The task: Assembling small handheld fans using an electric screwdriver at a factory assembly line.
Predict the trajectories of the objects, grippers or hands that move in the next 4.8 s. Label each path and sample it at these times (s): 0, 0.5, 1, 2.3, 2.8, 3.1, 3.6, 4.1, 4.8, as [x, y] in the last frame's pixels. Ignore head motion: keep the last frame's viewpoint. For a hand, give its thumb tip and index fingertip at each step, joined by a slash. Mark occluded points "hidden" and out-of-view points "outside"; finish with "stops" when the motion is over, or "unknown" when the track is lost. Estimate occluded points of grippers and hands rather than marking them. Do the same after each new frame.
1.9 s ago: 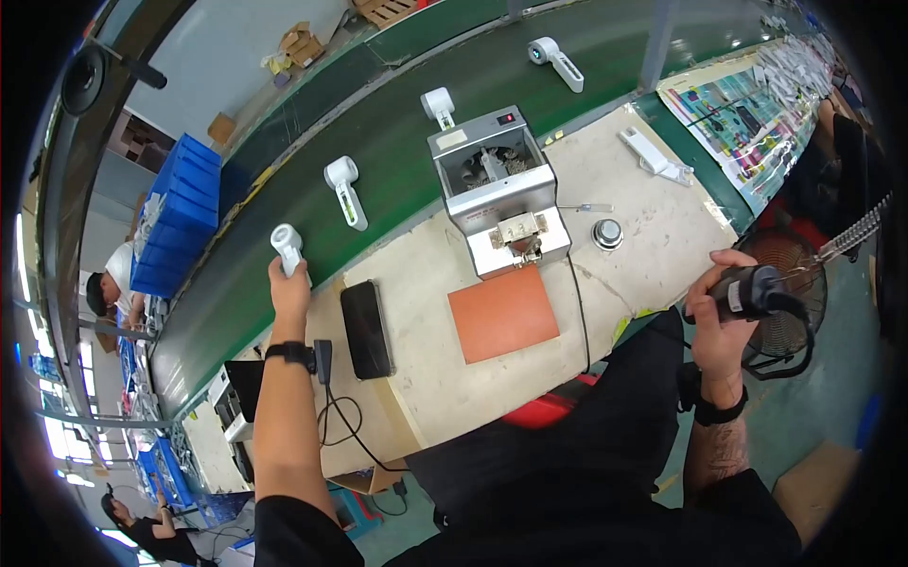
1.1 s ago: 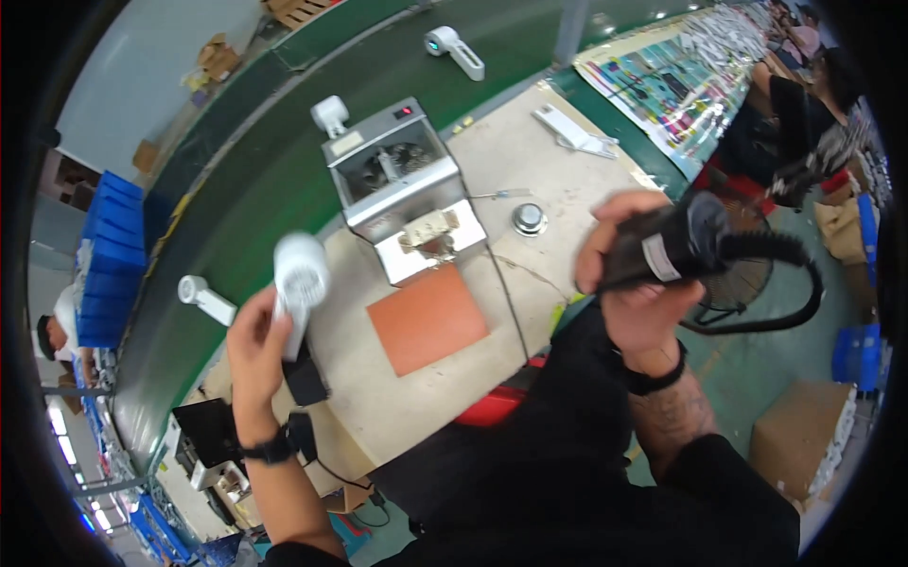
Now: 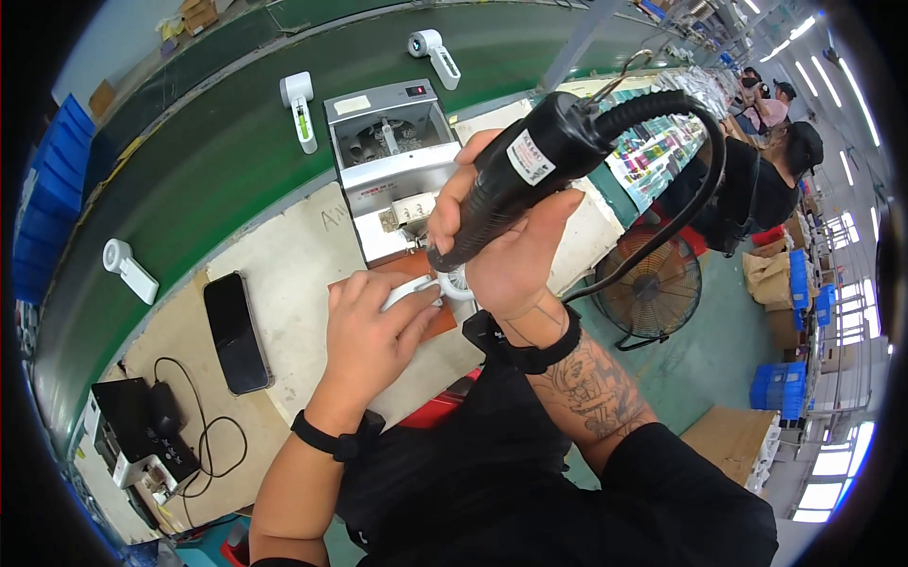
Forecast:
black electric screwdriver: [518, 176] [493, 202] [475, 151] [503, 253] [726, 261] [678, 275] [671, 294] [637, 286] [671, 277]
white handheld fan: [436, 283] [429, 287] [429, 290] [424, 303] [277, 298] [175, 187] [165, 220] stops
white handheld fan: [299, 109] [299, 109] [299, 109] [299, 109] [299, 109] [299, 109] [284, 100] [292, 207] [445, 322]
left hand: [429, 316]/[435, 296] [433, 315]/[435, 297] [430, 315]/[422, 275] [433, 317]/[421, 285] [268, 324]/[242, 284] [174, 212]/[166, 193] [244, 146]/[227, 160] [231, 231]/[278, 223] [426, 345]/[412, 329]
right hand: [606, 206]/[460, 159] [558, 242]/[444, 196] [553, 185]/[432, 130] [556, 314]/[448, 234] [790, 311]/[701, 206] [722, 305]/[645, 245] [708, 324]/[641, 268] [671, 318]/[599, 260] [706, 320]/[618, 236]

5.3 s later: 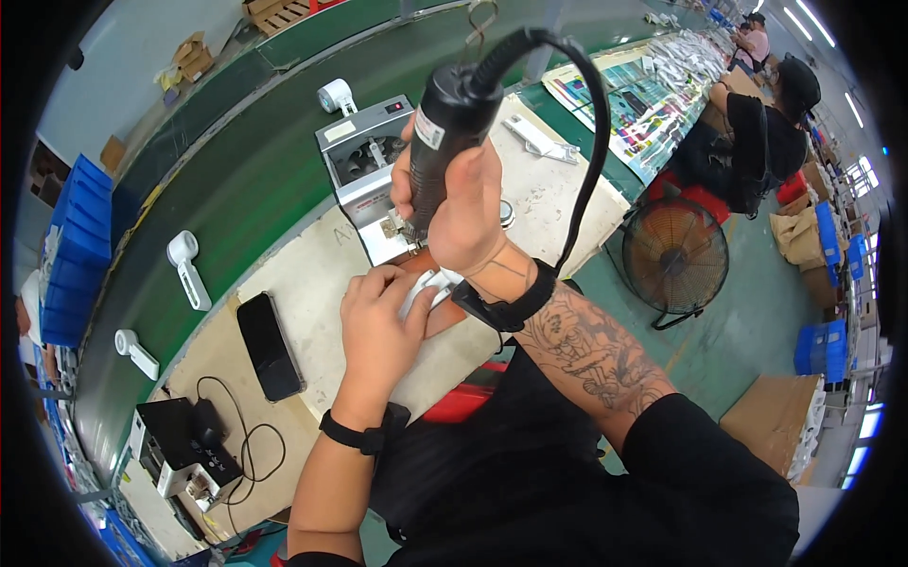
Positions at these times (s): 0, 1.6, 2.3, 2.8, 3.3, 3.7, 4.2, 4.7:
black electric screwdriver: [447, 139] [442, 146] [500, 204] [487, 208] [481, 213] [473, 212] [459, 229] [678, 197]
white handheld fan: [433, 288] [412, 280] [421, 285] [418, 287] [416, 287] [415, 285] [413, 302] [255, 257]
left hand: [436, 296]/[425, 280] [443, 308]/[419, 281] [445, 309]/[425, 281] [443, 310]/[426, 281] [442, 312]/[421, 283] [441, 310]/[421, 283] [442, 316]/[422, 287] [244, 287]/[242, 268]
right hand: [491, 154]/[409, 130] [490, 166]/[405, 139] [559, 226]/[452, 192] [532, 235]/[438, 197] [534, 240]/[441, 205] [520, 237]/[437, 206] [505, 264]/[428, 218] [751, 226]/[639, 164]

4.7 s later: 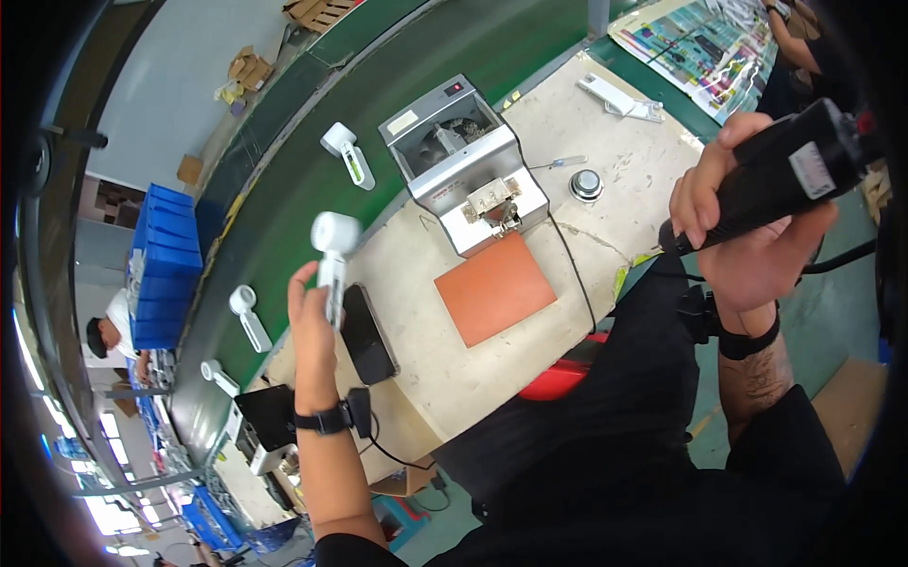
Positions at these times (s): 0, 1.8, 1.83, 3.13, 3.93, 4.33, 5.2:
black electric screwdriver: [773, 177] [514, 99] [504, 100] [543, 186] [500, 160] [572, 191] [531, 240]
white handheld fan: [333, 258] [244, 295] stops
white handheld fan: [348, 153] [513, 275] [511, 275] [521, 274] [517, 273] [516, 274] [508, 286]
left hand: [329, 284]/[326, 265] [519, 280]/[511, 266] [517, 278]/[509, 264] [539, 293]/[513, 262] [533, 293]/[507, 265] [536, 293]/[507, 266] [519, 309]/[508, 276]
right hand: [854, 223]/[725, 132] [623, 129]/[466, 102] [591, 130]/[457, 107] [594, 226]/[505, 184] [552, 190]/[470, 156] [657, 224]/[521, 175] [580, 286]/[502, 213]

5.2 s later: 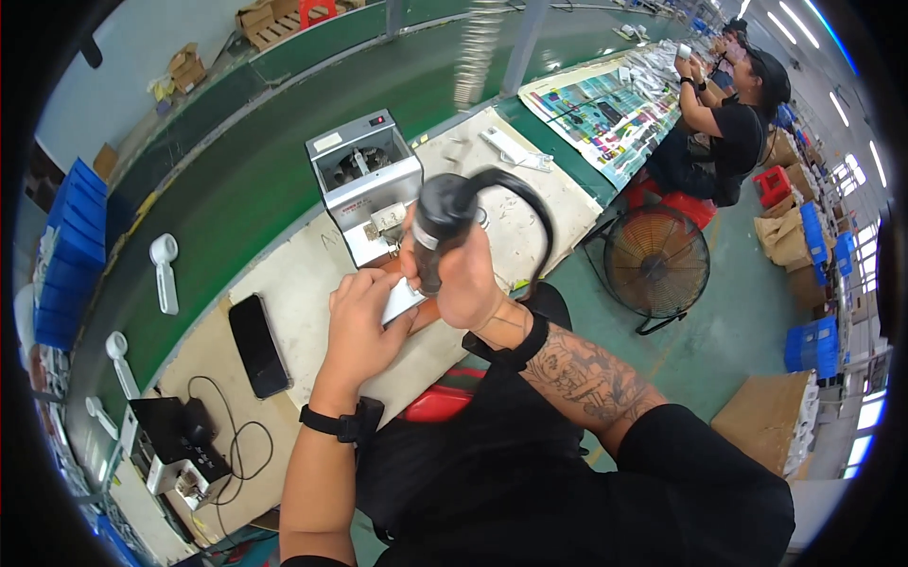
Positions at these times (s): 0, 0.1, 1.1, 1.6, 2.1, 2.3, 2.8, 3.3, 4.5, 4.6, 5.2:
black electric screwdriver: [440, 230] [519, 214] [624, 305] [584, 180] [564, 180] [558, 184] [542, 189] [522, 195] stops
white handheld fan: [407, 295] [412, 310] [236, 221] [208, 223] stops
left hand: [416, 319]/[407, 287] [412, 335]/[404, 299] [223, 229]/[220, 221] [754, 511]/[706, 507] [688, 460]/[652, 436] [324, 231]/[354, 251] [325, 238]/[339, 245] [334, 250]/[336, 262] [344, 244]/[342, 257] [344, 244]/[342, 256] [344, 252]/[341, 256]
right hand: [479, 249]/[415, 217] [601, 246]/[483, 171] [604, 334]/[622, 297] [538, 201]/[549, 204] [524, 198]/[536, 202] [520, 203]/[529, 207] [497, 212]/[514, 209] [487, 214]/[502, 224] [493, 217]/[512, 230] stops

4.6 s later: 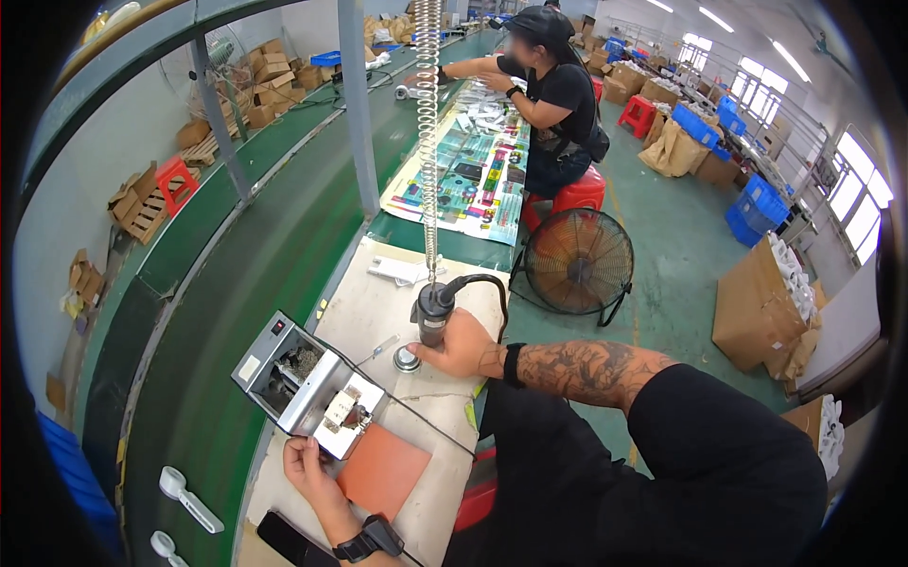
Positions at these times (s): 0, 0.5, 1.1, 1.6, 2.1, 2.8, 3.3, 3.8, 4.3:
left hand: [312, 441]/[317, 451] [317, 447]/[317, 452] [327, 450]/[318, 454] [341, 449]/[318, 450] stops

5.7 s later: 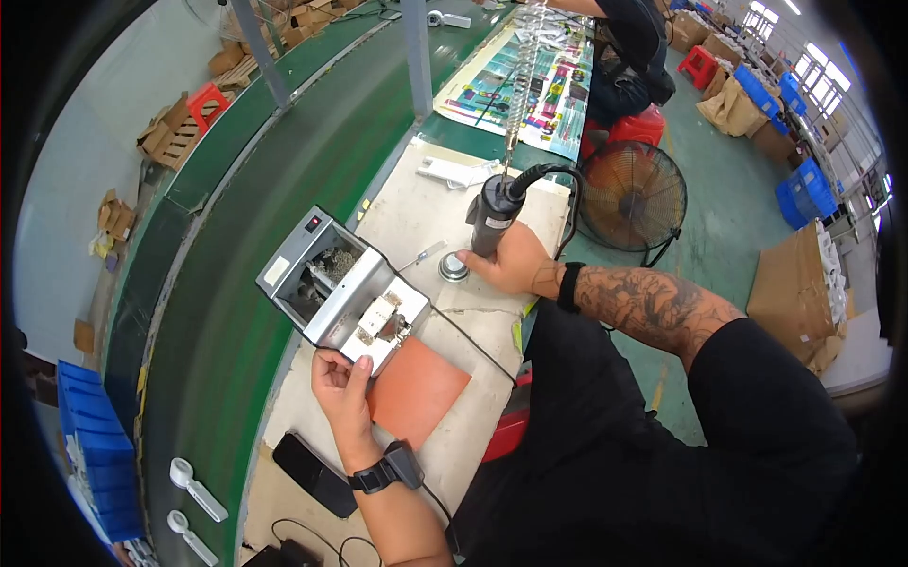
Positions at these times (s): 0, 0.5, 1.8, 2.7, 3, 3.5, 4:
black electric screwdriver: [495, 215] [502, 213] [502, 211] [503, 209] [503, 211] [503, 212] [512, 204]
left hand: [372, 359]/[348, 364] [398, 366]/[352, 361] [396, 364]/[351, 361] [384, 365]/[349, 362] [357, 363]/[349, 364] [346, 364]/[346, 363] [355, 363]/[346, 361]

